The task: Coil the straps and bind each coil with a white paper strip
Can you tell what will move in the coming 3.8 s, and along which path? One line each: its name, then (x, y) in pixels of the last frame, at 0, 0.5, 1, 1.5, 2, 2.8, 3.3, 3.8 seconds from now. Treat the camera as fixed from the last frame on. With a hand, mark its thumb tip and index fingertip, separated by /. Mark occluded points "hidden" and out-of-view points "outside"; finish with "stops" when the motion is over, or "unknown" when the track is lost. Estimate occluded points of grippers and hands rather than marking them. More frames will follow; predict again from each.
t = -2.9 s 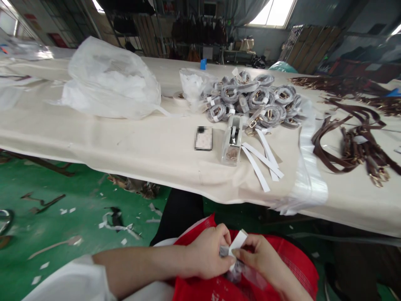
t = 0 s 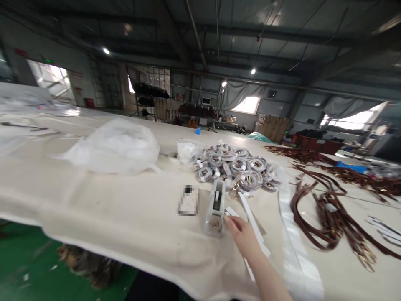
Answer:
right hand: (227, 218)/(224, 222) (215, 217)/(215, 221) (220, 228)/(219, 236) outside outside outside outside outside

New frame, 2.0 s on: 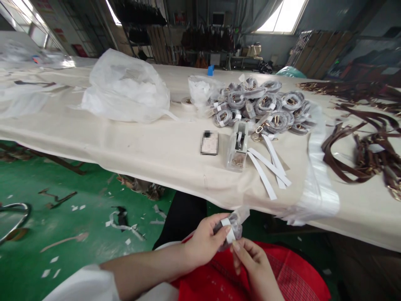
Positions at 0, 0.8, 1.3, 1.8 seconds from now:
coiled strap in clear plastic sleeve: (229, 230) (249, 244) (250, 258) (240, 255)
white paper strip: (229, 232) (242, 250) (243, 264) (239, 260)
left hand: (232, 229)/(234, 219) (240, 252)/(252, 240) (242, 274)/(254, 248) (235, 271)/(241, 236)
right hand: (234, 242)/(233, 255) (234, 245)/(232, 258) (237, 249)/(241, 252) (256, 284)/(254, 249)

